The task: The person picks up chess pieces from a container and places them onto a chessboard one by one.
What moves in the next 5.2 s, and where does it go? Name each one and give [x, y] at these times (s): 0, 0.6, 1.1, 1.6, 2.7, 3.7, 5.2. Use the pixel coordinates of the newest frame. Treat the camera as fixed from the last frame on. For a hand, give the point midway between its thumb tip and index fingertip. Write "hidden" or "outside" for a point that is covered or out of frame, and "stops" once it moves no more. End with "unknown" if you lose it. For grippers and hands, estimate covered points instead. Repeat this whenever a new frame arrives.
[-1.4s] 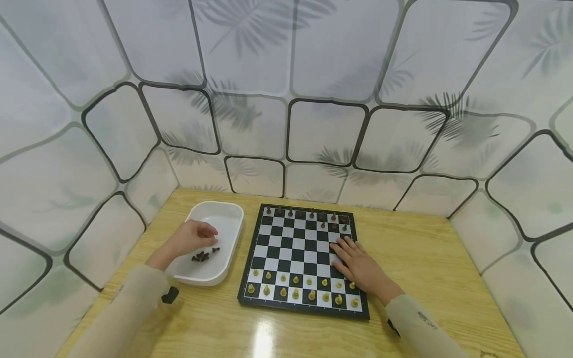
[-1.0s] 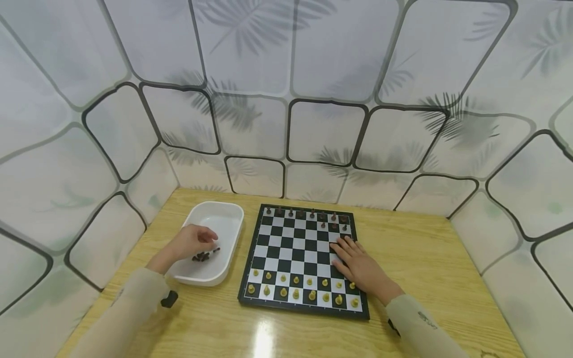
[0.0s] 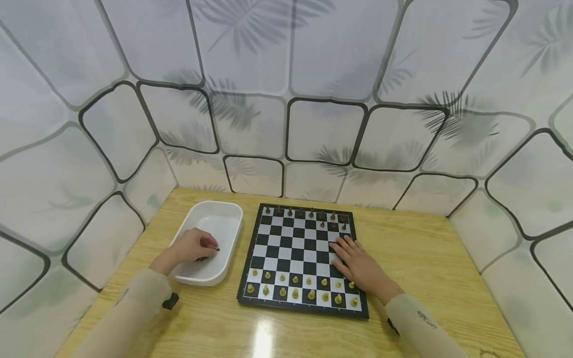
dark brown chess pawn: [217, 250] [216, 247] [213, 235] [220, 215] [272, 205] [305, 211] [311, 219]
left hand: [217, 250] [217, 250] [214, 238] [223, 218] [273, 207] [305, 213] [312, 221]

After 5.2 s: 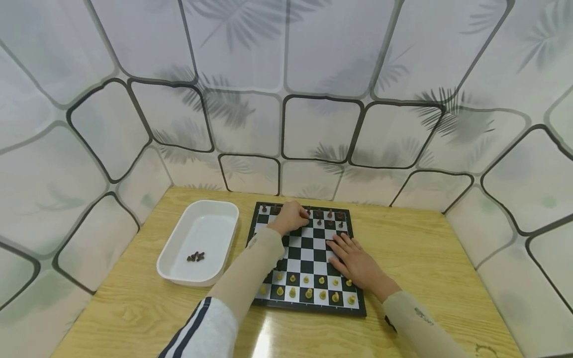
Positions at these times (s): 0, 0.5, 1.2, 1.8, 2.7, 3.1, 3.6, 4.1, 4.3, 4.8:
left hand: [309, 219] [308, 220] [285, 202] [241, 207] [205, 239] [204, 253] [202, 259] [207, 259] [208, 259] [210, 252]

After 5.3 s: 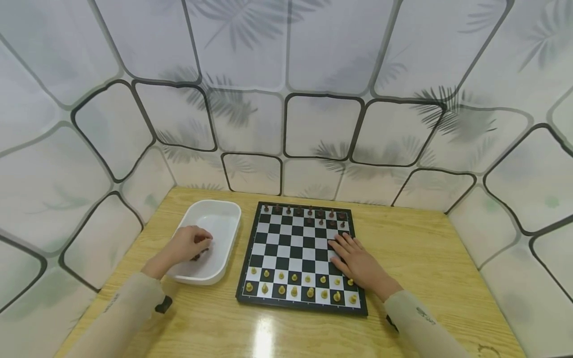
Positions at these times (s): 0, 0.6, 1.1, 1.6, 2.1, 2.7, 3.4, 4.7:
dark brown chess pawn: [210, 240] [216, 225] [239, 216] [259, 206] [279, 207] [294, 213] [299, 217] [298, 220]
left hand: [212, 240] [219, 228] [241, 217] [261, 208] [279, 208] [295, 215] [300, 219] [300, 220]

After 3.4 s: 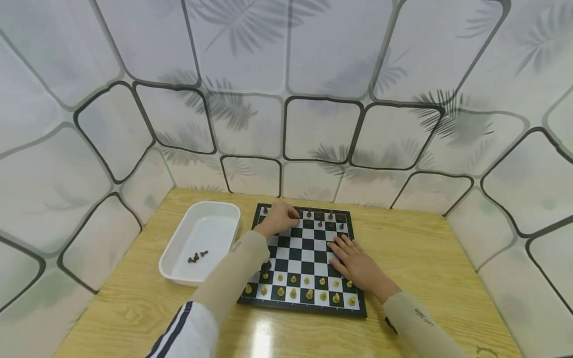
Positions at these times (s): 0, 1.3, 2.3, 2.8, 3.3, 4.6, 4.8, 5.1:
left hand: [299, 220] [299, 221] [273, 211] [244, 210] [219, 224] [204, 254] [207, 254] [213, 253]

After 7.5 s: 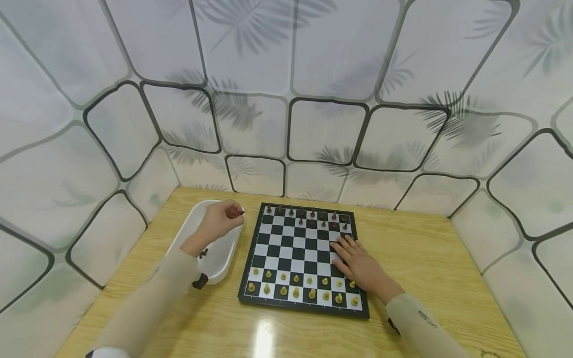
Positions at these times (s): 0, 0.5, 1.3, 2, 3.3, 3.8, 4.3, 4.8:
dark brown chess pawn: [242, 213] [266, 210] [286, 214] [291, 217] stops
left hand: [242, 216] [264, 211] [286, 216] [291, 219] [291, 221] [291, 220] [288, 214] [272, 208]

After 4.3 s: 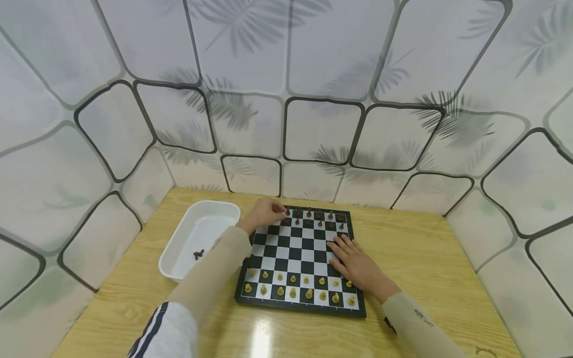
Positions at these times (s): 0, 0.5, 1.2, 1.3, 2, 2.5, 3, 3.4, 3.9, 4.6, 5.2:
dark brown chess pawn: [201, 253] [201, 253] [201, 253] [201, 253] [201, 253] [200, 252] [203, 248] [208, 245] [211, 245] [208, 234] [224, 216]
left hand: [284, 214] [268, 209] [223, 218] [218, 221] [206, 244] [202, 255] [206, 252] [209, 248] [209, 248] [210, 237] [226, 218]

